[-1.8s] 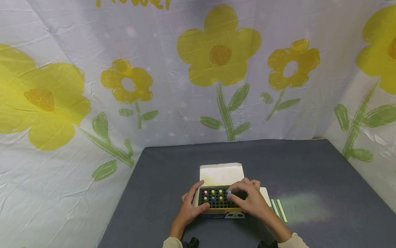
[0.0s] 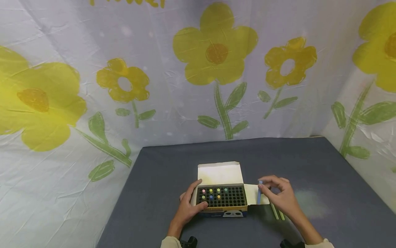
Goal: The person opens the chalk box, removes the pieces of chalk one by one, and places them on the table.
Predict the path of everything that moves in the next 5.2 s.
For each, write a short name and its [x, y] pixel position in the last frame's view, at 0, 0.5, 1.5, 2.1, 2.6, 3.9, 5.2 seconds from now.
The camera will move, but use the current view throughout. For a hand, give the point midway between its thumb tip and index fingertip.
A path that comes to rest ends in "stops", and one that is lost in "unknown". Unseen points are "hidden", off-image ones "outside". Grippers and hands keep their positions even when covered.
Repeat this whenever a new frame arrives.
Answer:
light blue chalk stick: [259, 192] [269, 196] [285, 206] [285, 209] stops
right hand: [255, 184] [265, 187] [277, 194] [276, 197] [275, 199] [254, 185] [223, 191]

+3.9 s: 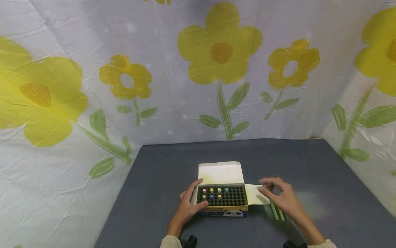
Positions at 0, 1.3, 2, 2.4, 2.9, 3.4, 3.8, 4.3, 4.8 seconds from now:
teal chalk stick: [226, 190] [226, 190] [227, 189] [227, 189] [226, 189] [227, 189] [228, 188] [236, 188] [247, 196]
right hand: [255, 185] [223, 190] [223, 190] [223, 189] [222, 189] [222, 189] [224, 184] [233, 180] [242, 187]

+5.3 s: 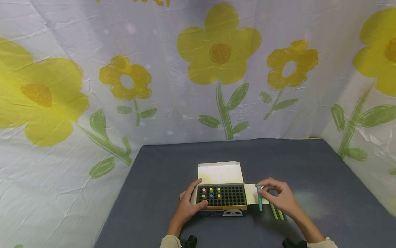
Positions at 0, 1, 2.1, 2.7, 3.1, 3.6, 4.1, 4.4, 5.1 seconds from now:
teal chalk stick: [260, 198] [289, 209] stops
right hand: [254, 188] [280, 198] [279, 196] [266, 186] [246, 184] [224, 189] [214, 196] stops

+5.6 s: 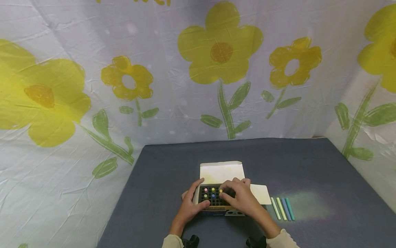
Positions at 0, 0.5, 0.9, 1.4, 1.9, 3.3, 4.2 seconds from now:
orange-yellow chalk stick: [221, 193] [221, 189] [227, 186] [238, 187] [252, 188] [293, 202] [295, 208]
right hand: [216, 193] [218, 184] [224, 179] [233, 177] [246, 178] [282, 191] [285, 197]

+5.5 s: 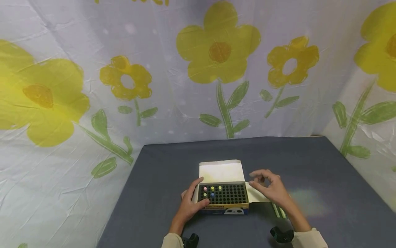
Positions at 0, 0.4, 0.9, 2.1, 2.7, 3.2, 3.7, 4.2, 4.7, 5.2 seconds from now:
pale yellow-green chalk stick: [220, 188] [220, 188] [220, 188] [220, 188] [220, 187] [219, 185] [221, 183] [232, 180] [245, 183] [260, 185]
right hand: [246, 180] [230, 185] [218, 188] [216, 188] [215, 187] [214, 184] [217, 179] [229, 174] [240, 174] [254, 176]

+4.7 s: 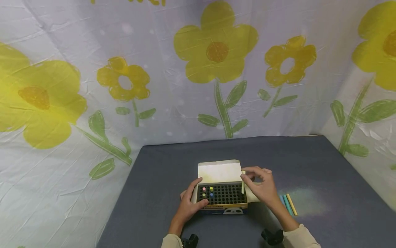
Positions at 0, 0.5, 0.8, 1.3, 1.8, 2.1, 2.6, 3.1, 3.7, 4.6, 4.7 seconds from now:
pale yellow-green chalk stick: [243, 183] [258, 185] [271, 186] [287, 192] [298, 200] [298, 203] stops
right hand: [239, 174] [253, 176] [264, 177] [279, 181] [287, 190] [288, 194] [287, 194] [288, 190] [270, 179] [221, 187] [217, 189]

